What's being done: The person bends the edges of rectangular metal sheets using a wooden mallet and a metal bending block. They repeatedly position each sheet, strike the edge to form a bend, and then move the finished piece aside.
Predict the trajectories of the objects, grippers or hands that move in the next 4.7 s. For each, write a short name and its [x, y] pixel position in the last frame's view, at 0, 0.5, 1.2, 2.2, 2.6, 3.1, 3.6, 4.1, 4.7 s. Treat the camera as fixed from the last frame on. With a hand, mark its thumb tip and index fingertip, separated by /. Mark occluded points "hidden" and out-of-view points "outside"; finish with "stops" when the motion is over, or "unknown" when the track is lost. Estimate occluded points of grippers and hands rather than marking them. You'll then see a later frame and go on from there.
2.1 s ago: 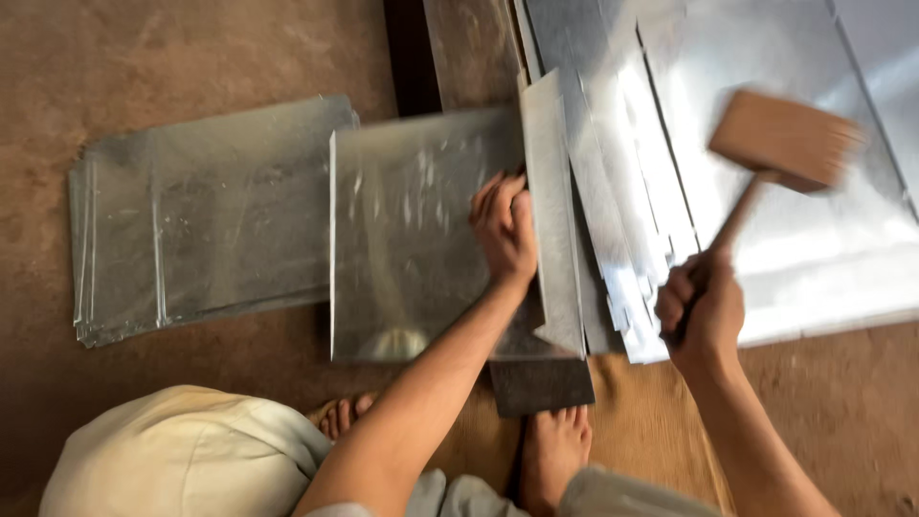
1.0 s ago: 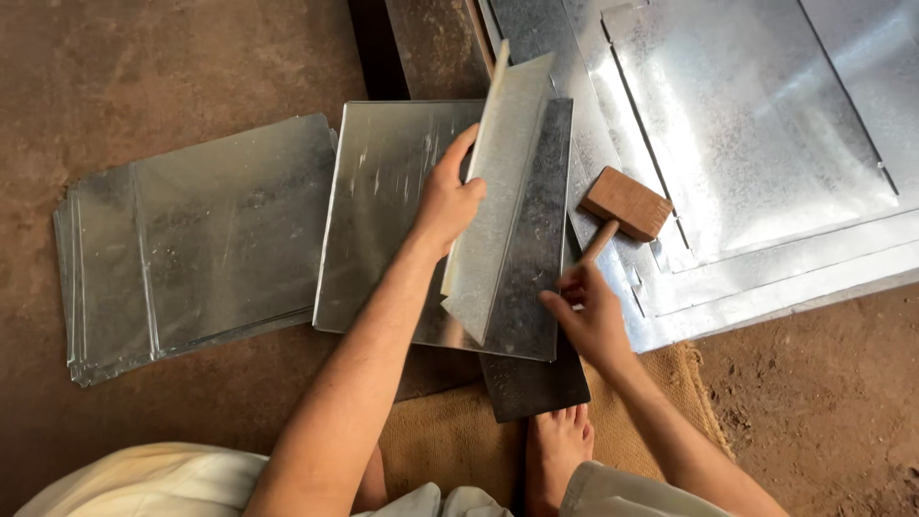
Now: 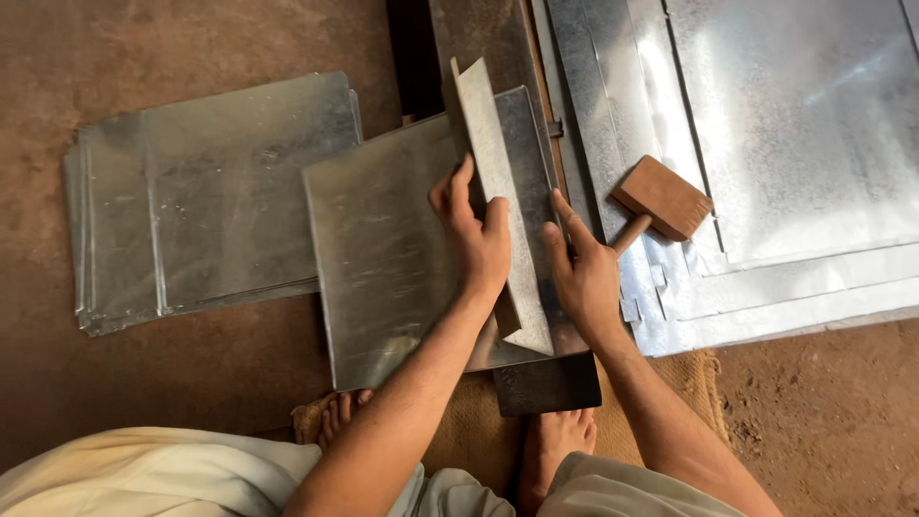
wooden mallet: [653, 210] [652, 210] [581, 72] [705, 139] [611, 200] [650, 263] [837, 388] [721, 346] [676, 292]
angled metal bending guide: [498, 208] [527, 209] [536, 199] [539, 211] [539, 197] [547, 213] [550, 228] [537, 217] [538, 214]
left hand: [496, 197]/[471, 156] [515, 208]/[489, 160] [510, 208]/[537, 219] [516, 203]/[533, 214] [514, 206]/[535, 217] [513, 206]/[535, 218] [515, 211]/[539, 211] [515, 214]/[539, 199] [516, 210]/[505, 166]
right hand: [547, 230]/[558, 194] [610, 270]/[635, 269] [608, 164]/[603, 203] [656, 240]/[643, 276] [645, 314]/[639, 350] [680, 363]/[662, 386] [729, 461]/[716, 446] [688, 442]/[683, 446] [676, 405]/[671, 419]

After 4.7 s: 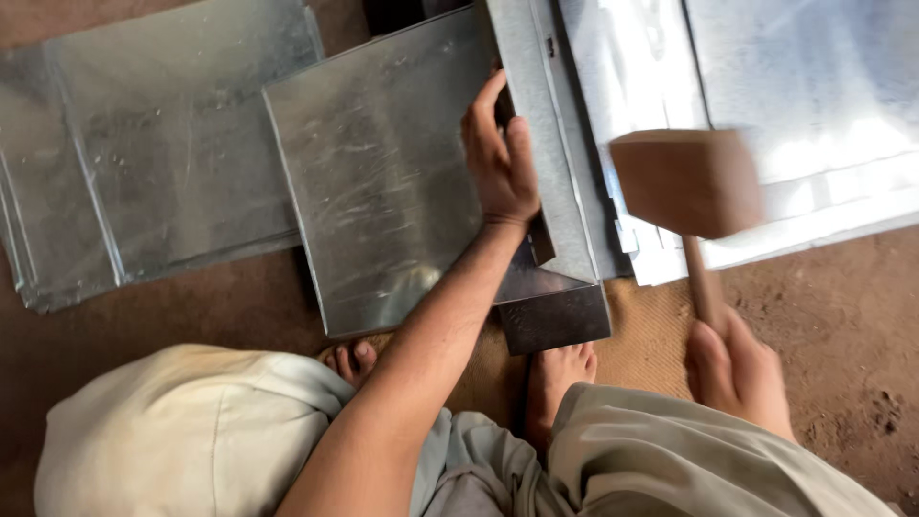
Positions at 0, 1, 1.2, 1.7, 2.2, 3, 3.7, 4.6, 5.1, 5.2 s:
wooden mallet: [689, 213] [730, 164] [679, 142] [610, 96] [650, 18] outside [644, 75] [764, 197] stops
angled metal bending guide: [541, 136] [543, 151] [536, 137] [531, 125] [538, 127] [540, 132] [536, 125] [549, 134] [522, 108] [499, 106]
square metal sheet with folded edges: [416, 172] [414, 179] [414, 172] [420, 176] [423, 169] [417, 169] [422, 170] [459, 153] [587, 149] [555, 125]
left hand: [517, 132]/[500, 82] [495, 111]/[502, 81] [494, 112]/[499, 77] [492, 109]/[494, 78] [493, 107]/[499, 80] [494, 107]/[501, 76] [491, 113]/[500, 96] [529, 131]/[524, 60] [498, 115]/[494, 38] [483, 107]/[450, 33]
right hand: [689, 327]/[681, 341] [675, 261]/[665, 283] [671, 279]/[660, 301] [630, 222]/[631, 257] [652, 146]/[640, 181] [616, 103]/[610, 142] [662, 202]/[649, 234] [601, 241]/[612, 237] [657, 251]/[674, 241] [629, 211]/[649, 194]

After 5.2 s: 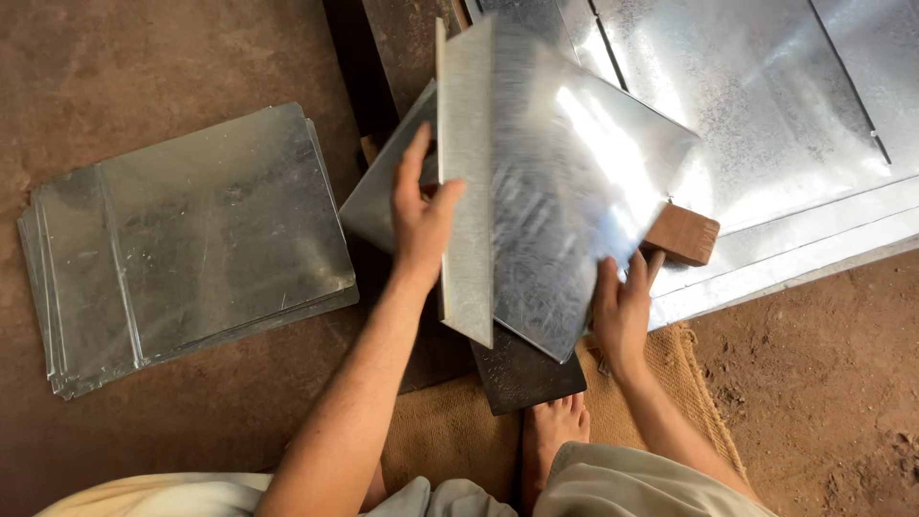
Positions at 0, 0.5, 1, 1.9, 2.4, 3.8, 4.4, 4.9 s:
wooden mallet: [675, 241] [675, 241] [657, 247] [505, 91] [540, 132] [785, 375] [742, 308] [684, 272]
angled metal bending guide: [467, 184] [473, 212] [497, 220] [497, 206] [494, 204] [513, 242] [515, 242] [513, 234]
square metal sheet with folded edges: [524, 194] [407, 256] [406, 256] [409, 254] [408, 251] [406, 259] stops
left hand: [452, 186]/[421, 131] [468, 187]/[432, 154] [476, 207]/[470, 166] [463, 200]/[494, 199] [465, 199]/[490, 202] [466, 202]/[456, 167] [474, 202]/[481, 172] [479, 202]/[459, 168]
right hand: [599, 264]/[619, 247] [527, 244]/[528, 209] [639, 312]/[656, 308] [555, 154]/[556, 191] [589, 212]/[589, 252] [719, 437]/[696, 449] [704, 383]/[689, 425] [696, 387]/[687, 405]

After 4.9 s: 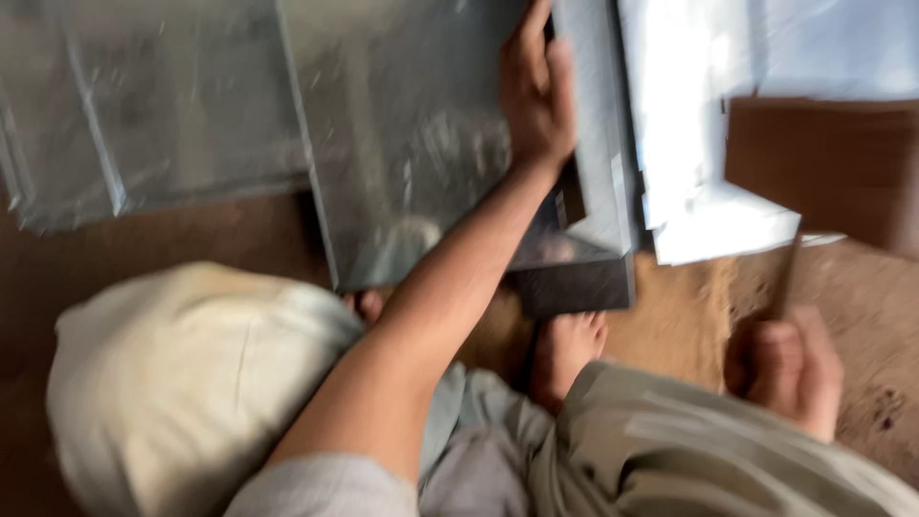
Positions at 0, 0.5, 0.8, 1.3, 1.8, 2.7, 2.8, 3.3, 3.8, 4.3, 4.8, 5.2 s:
wooden mallet: [811, 194] [695, 198] [676, 129] [751, 115] [839, 64] outside outside outside outside outside [673, 26] [688, 149]
angled metal bending guide: [592, 115] [594, 115] [591, 117] [591, 110] [588, 114] [588, 91] [585, 70] [584, 74] [580, 78] [574, 70] [575, 69] [581, 83]
left hand: [561, 63]/[544, 8] [557, 54]/[556, 25] [554, 55]/[551, 18] [544, 47]/[548, 4] [546, 47]/outside [549, 42]/outside [547, 44]/outside [544, 43]/outside [543, 44]/[549, 1] [539, 44]/outside [539, 41]/[552, 9] [530, 38]/[541, 17]
right hand: [764, 325]/[742, 340] [712, 317]/[700, 335] [695, 265]/[688, 293] [702, 237]/[686, 278] [737, 190]/[706, 229] [704, 108]/[680, 139] [699, 77]/[674, 118] [681, 31]/[664, 81] [713, 94]/[688, 111] [706, 85]/[688, 116] [667, 189]/[656, 218] [675, 266]/[671, 281]

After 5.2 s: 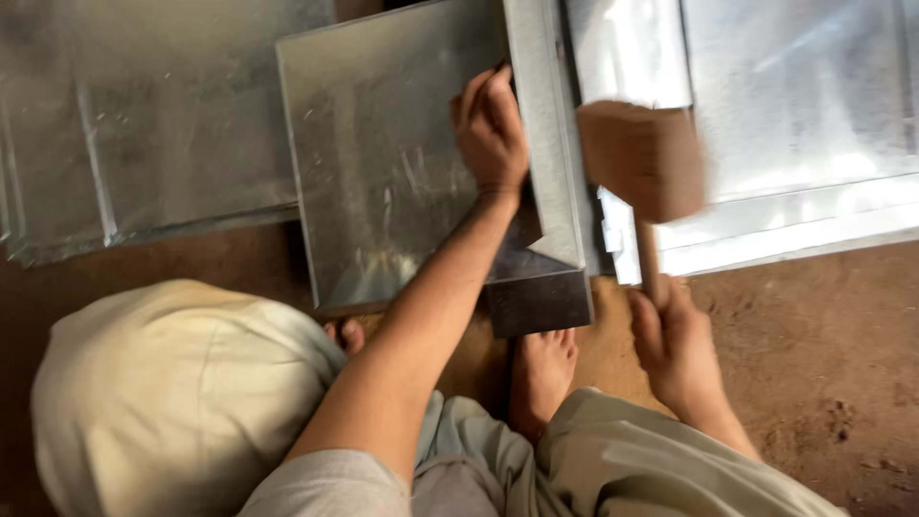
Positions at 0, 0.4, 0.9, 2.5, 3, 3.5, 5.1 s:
wooden mallet: [643, 184] [879, 214] [706, 265] hidden hidden [666, 292] [666, 292]
angled metal bending guide: [544, 126] [613, 154] [589, 155] hidden hidden [339, 141] hidden
square metal sheet with folded edges: [428, 151] [478, 138] [498, 142] outside outside hidden outside
left hand: [497, 88]/[507, 71] [581, 94]/[570, 51] [515, 198]/[511, 133] outside outside [39, 511]/outside outside
right hand: [639, 289]/[637, 305] [758, 244]/[725, 270] [654, 330]/[687, 341] unknown

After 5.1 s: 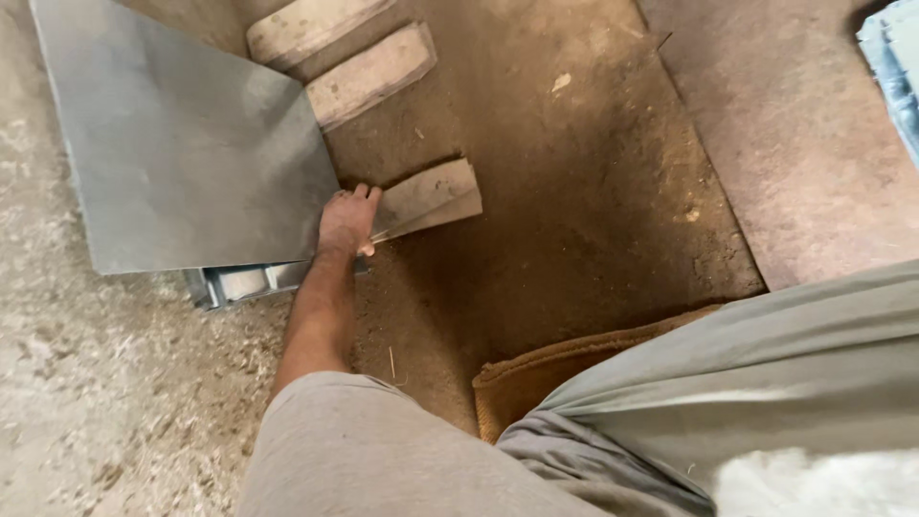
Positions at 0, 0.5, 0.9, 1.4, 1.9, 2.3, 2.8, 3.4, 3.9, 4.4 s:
left hand: [366, 254]/[371, 196] [469, 227]/[460, 145] [477, 214]/[458, 151] outside outside outside outside outside outside outside

